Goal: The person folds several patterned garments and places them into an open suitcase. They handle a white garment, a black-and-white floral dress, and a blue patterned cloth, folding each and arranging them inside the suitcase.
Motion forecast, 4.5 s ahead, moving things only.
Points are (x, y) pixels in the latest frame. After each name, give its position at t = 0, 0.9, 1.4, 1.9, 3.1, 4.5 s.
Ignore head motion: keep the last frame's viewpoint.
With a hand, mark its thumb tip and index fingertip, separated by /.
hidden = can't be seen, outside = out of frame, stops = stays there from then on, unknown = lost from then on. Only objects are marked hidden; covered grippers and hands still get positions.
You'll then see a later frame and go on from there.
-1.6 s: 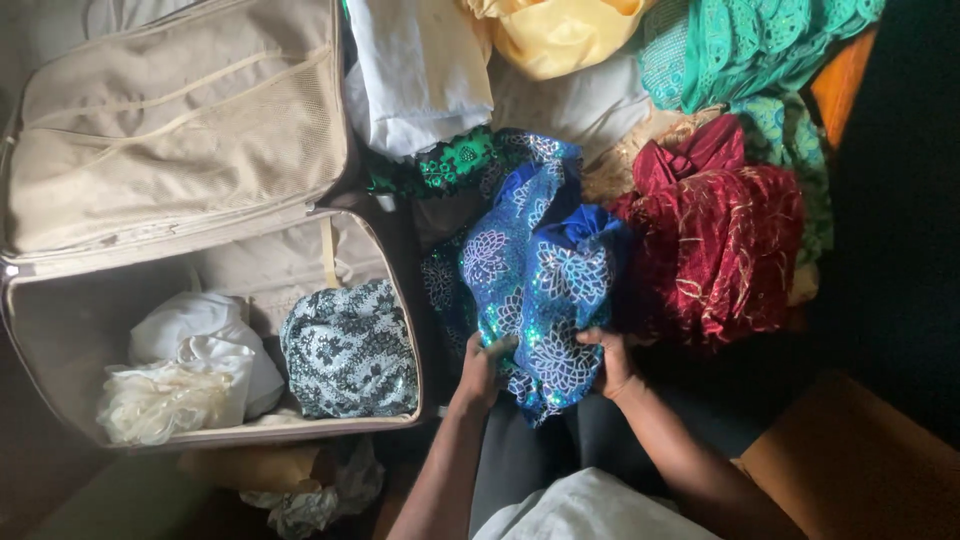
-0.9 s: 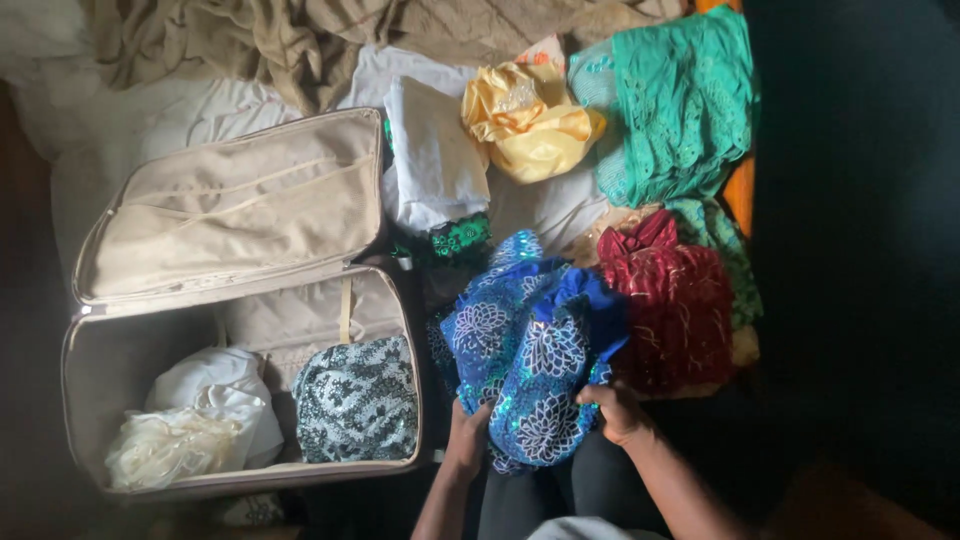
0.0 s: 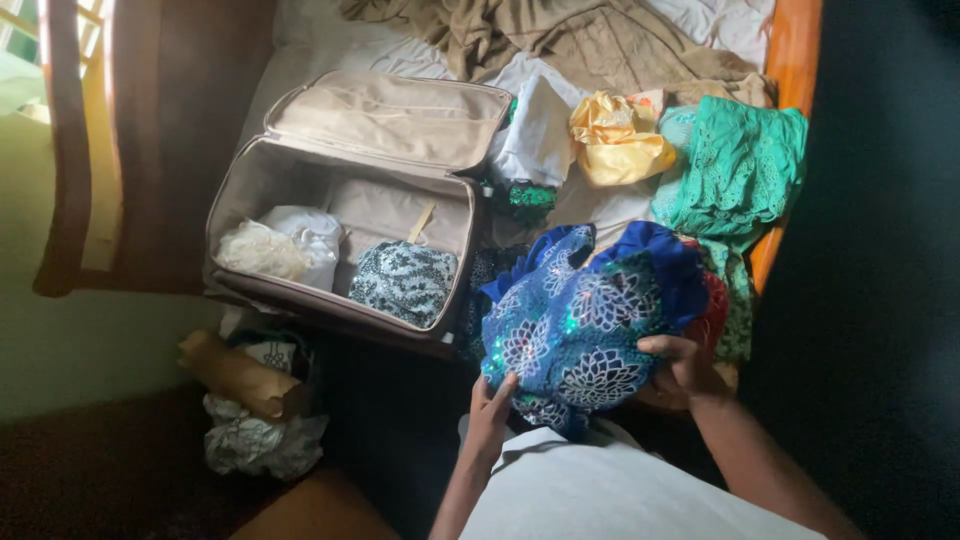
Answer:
blue sequined floral garment: (585, 327) (522, 356) (465, 334) (420, 309) (598, 298) (474, 301)
left hand: (514, 380)/(516, 364) (439, 371)/(438, 345) (456, 390)/(426, 368) (356, 306)/(328, 265) (457, 345)/(444, 302) (513, 419)/(521, 342)
right hand: (641, 346)/(617, 309) (635, 425)/(637, 415) (540, 361)/(542, 323) (493, 365)/(470, 322) (726, 284)/(743, 256) (552, 303)/(554, 278)

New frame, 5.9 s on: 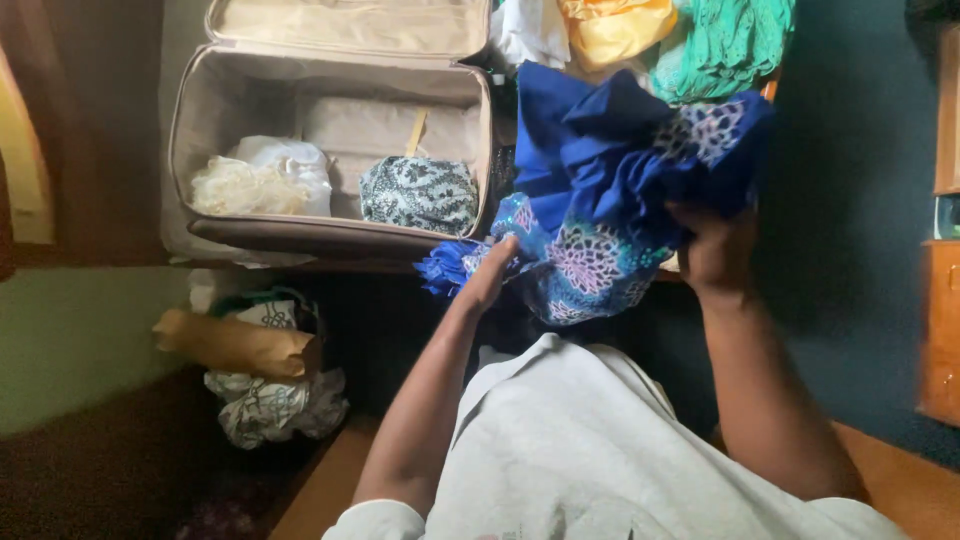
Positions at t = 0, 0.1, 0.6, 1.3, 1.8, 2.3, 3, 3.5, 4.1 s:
blue sequined floral garment: (615, 195) (625, 193) (647, 199) (556, 275) (567, 241) (581, 254) (638, 223) (560, 259) (520, 270)
left hand: (512, 240)/(534, 236) (539, 275)/(535, 240) (602, 312)/(589, 274) (562, 286)/(567, 255) (503, 276)/(537, 255) (464, 273)/(482, 234) (490, 282)/(474, 247) (538, 270)/(538, 249) (570, 357)/(541, 337)
right hand: (657, 213)/(665, 182) (691, 185)/(708, 152) (688, 182)/(703, 149) (645, 294)/(648, 292) (621, 267)/(611, 254) (659, 247)/(651, 225) (823, 197)/(820, 175) (706, 254)/(745, 216) (578, 228)/(560, 230)

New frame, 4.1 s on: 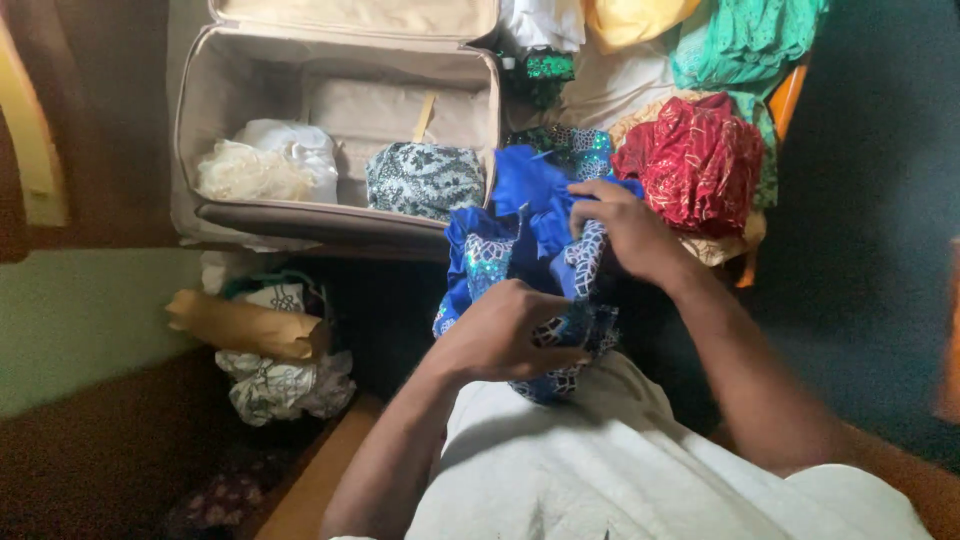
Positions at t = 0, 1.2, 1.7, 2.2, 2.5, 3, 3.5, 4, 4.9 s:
blue sequined floral garment: (533, 262) (612, 292) (616, 310) (553, 281) (570, 314) (557, 296) (584, 222) (567, 264) (550, 258)
left hand: (581, 363)/(551, 338) (514, 271)/(463, 202) (514, 247)/(527, 231) (415, 234)/(461, 222) (456, 215)/(537, 223) (565, 219)/(542, 141) (552, 328)/(582, 178) (527, 199)/(527, 198) (553, 300)/(562, 266)
right hand: (598, 218)/(578, 219) (760, 306)/(679, 294) (766, 327)/(723, 333) (697, 284)/(679, 299) (655, 306)/(626, 326) (577, 284)/(561, 174) (628, 210)/(634, 196) (603, 279)/(614, 212) (572, 306)/(569, 254)

